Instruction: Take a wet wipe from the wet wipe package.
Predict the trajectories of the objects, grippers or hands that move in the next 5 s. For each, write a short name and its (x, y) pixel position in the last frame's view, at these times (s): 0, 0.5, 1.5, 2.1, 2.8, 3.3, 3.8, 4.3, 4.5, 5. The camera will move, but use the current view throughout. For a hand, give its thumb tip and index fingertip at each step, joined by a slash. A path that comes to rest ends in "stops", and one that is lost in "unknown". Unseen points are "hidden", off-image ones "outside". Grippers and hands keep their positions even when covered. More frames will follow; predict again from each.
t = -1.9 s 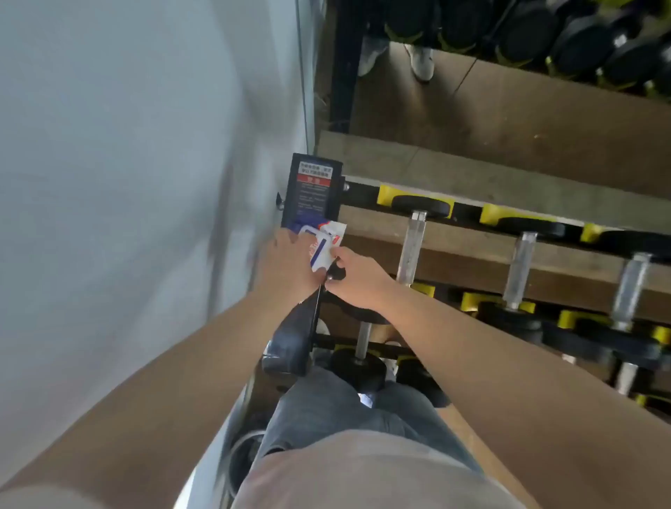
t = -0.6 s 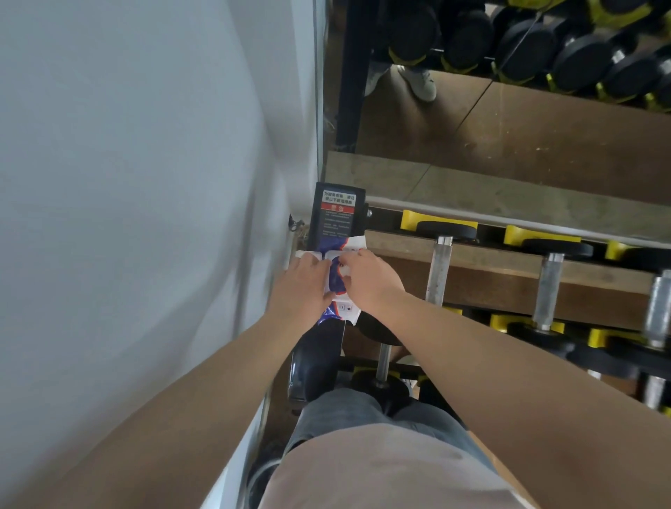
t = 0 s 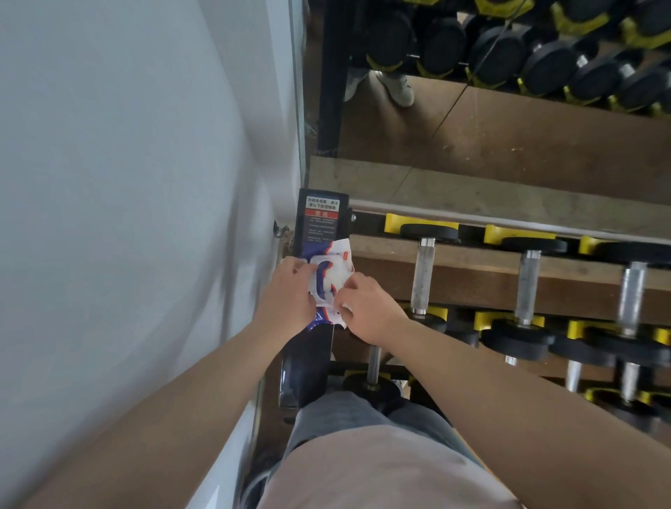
white wet wipe: hidden hidden hidden hidden hidden hidden (321, 268) (305, 262) (299, 275) hidden
left hand: (321, 286)/(313, 262) (333, 283)/(327, 271) (315, 250)/(310, 253) (330, 282)/(328, 261) (327, 259)/(318, 255) (329, 271)/(322, 268) (322, 237)/(321, 242) (310, 230)/(317, 236) (296, 245)/(306, 249) (273, 260)/(284, 277)
right hand: (337, 305)/(333, 300) (340, 310)/(329, 301) (339, 312)/(330, 301) (338, 309)/(329, 302) (340, 316)/(328, 304) (341, 318)/(330, 310) (341, 316)/(328, 300) (331, 302)/(337, 276) (336, 266)/(345, 277) (329, 299)/(327, 259)

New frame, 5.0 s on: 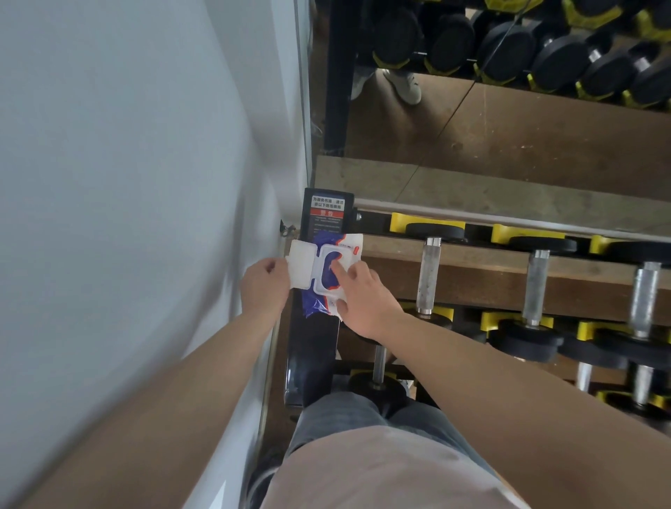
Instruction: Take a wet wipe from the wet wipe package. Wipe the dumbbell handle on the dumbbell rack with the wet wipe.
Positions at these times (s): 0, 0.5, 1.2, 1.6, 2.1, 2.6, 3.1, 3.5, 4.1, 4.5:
white wet wipe: hidden hidden (342, 275) (406, 262) (429, 271) (434, 264) (439, 251) (437, 283) (440, 283) (426, 312)
small crumpled white wipe piece: hidden hidden hidden (355, 299) (386, 312) (396, 322) (399, 320) (399, 316) stops
left hand: (279, 259)/(289, 276) (319, 265)/(322, 260) (348, 264)/(337, 250) (372, 262)/(376, 259) (403, 272)/(408, 266) (407, 288)/(411, 281) (409, 287)/(415, 279) (409, 284)/(415, 277) (410, 285)/(418, 278) (406, 280)/(407, 275)
right hand: (334, 298)/(332, 259) (339, 297)/(330, 256) (352, 258)/(348, 260) (411, 261)/(412, 252) (444, 278)/(436, 273) (442, 260)/(440, 249) (438, 261)/(435, 246) (438, 284)/(430, 276) (444, 270)/(441, 265) (434, 311)/(423, 309)

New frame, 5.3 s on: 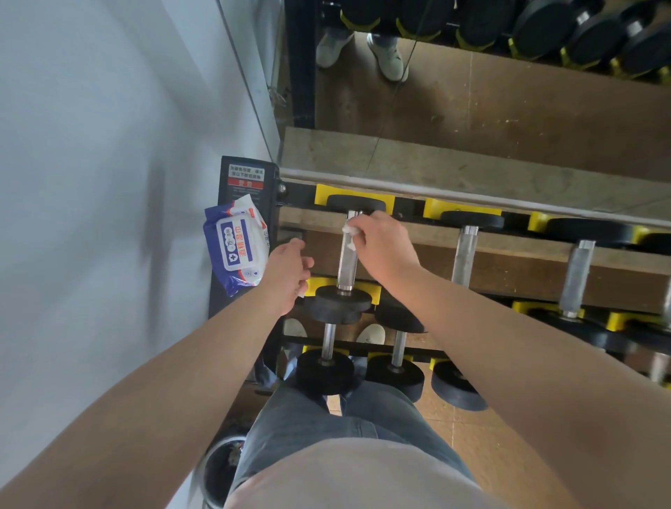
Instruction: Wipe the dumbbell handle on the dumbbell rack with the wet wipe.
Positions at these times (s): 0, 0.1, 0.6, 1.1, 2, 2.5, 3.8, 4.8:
white wet wipe: (349, 233) (344, 264) (340, 261) (338, 267) (360, 268) hidden hidden (353, 284)
small crumpled white wipe piece: (302, 266) (301, 263) (293, 249) (308, 256) (333, 270) (333, 268) (335, 221) (322, 274)
left hand: (295, 246)/(305, 244) (303, 246)/(314, 247) (305, 259)/(312, 240) (310, 270)/(331, 253) (330, 270)/(335, 275) (327, 272)/(330, 280) (332, 228)/(335, 224) (336, 287)/(337, 286)
right hand: (359, 225)/(351, 222) (348, 260)/(339, 261) (346, 254)/(341, 257) (342, 260)/(334, 265) (366, 259)/(356, 257) (382, 261)/(373, 259) (379, 261)/(374, 260) (344, 283)/(340, 283)

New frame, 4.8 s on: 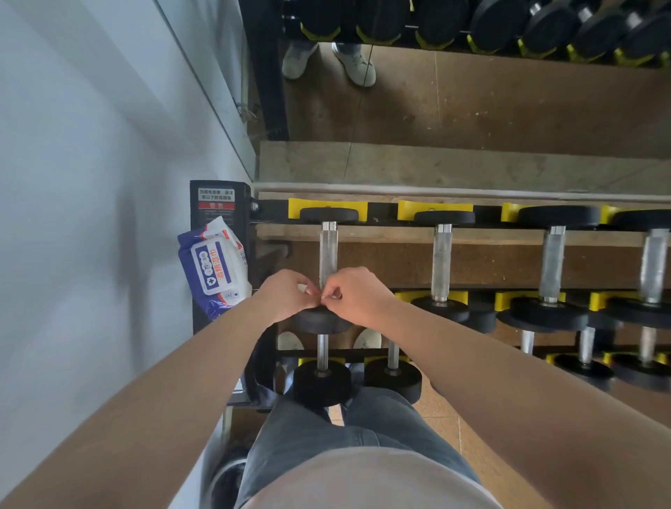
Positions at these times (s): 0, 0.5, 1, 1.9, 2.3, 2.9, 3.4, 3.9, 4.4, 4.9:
white wet wipe: (334, 295) (341, 261) (340, 273) (340, 253) (324, 290) (314, 268) (310, 275) (313, 297) (335, 289) (416, 275)
small crumpled white wipe piece: (303, 288) (299, 264) (299, 272) (303, 269) (300, 277) (292, 283) (284, 277) (288, 271) (297, 267) (394, 267)
left hand: (319, 299)/(319, 298) (319, 267)/(322, 262) (319, 277)/(324, 272) (314, 277)/(319, 271) (314, 282)/(321, 275) (303, 289)/(311, 287) (294, 283)/(301, 280) (300, 281)/(306, 278) (302, 273)/(320, 263) (419, 264)/(418, 263)
right hand: (325, 295)/(321, 295) (341, 267)/(335, 264) (341, 270)/(330, 272) (343, 253)/(344, 248) (336, 288)/(331, 287) (327, 259)/(323, 266) (321, 275)/(317, 272) (321, 290)/(316, 291) (341, 297)/(342, 301) (419, 273)/(416, 264)

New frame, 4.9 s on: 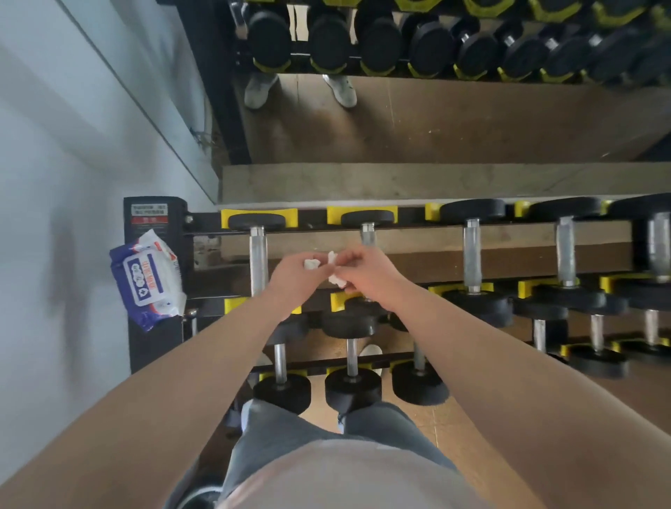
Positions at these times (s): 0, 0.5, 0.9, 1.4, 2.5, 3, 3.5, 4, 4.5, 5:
white wet wipe: (335, 271) (383, 259) (373, 238) (373, 266) (377, 242) (376, 246) (380, 277) (378, 285) (381, 291) (379, 278)
small crumpled white wipe piece: (311, 263) (359, 267) (347, 231) (351, 269) (355, 238) (356, 253) (340, 260) (339, 263) (335, 267) hidden
left hand: (335, 260)/(335, 258) (382, 262)/(381, 259) (366, 229)/(362, 240) (372, 265)/(360, 269) (371, 235)/(364, 239) (375, 249)/(368, 251) (354, 259)/(360, 267) (353, 260)/(358, 267) (347, 267)/(356, 261) (346, 274)/(357, 267)
right hand: (338, 269)/(335, 261) (383, 266)/(379, 257) (376, 230)/(378, 237) (379, 259)/(379, 260) (382, 234)/(382, 230) (378, 246)/(379, 236) (385, 290)/(378, 284) (387, 295)/(388, 298) (388, 289)/(376, 283) (380, 279)/(377, 263)

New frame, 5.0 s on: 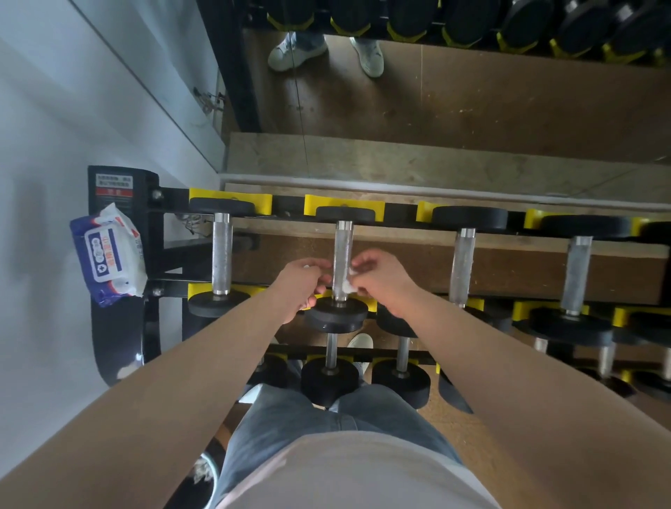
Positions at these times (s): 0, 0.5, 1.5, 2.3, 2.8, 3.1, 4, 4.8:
white wet wipe: (349, 283) (344, 271) (354, 263) (347, 251) (348, 252) (354, 279) (355, 255) (355, 247)
left hand: (316, 274)/(330, 267) (319, 271)/(330, 265) (318, 273)/(330, 265) (313, 275)/(328, 265) (312, 272)/(328, 262) (319, 280)/(332, 271) (321, 247)/(330, 254) (309, 278)/(327, 266)
right hand: (350, 285)/(350, 266) (347, 256)/(347, 252) (349, 270)/(339, 267) (355, 261)/(345, 256) (356, 258)/(346, 256) (357, 281)/(355, 290) (353, 259)/(354, 254) (355, 256)/(351, 242)

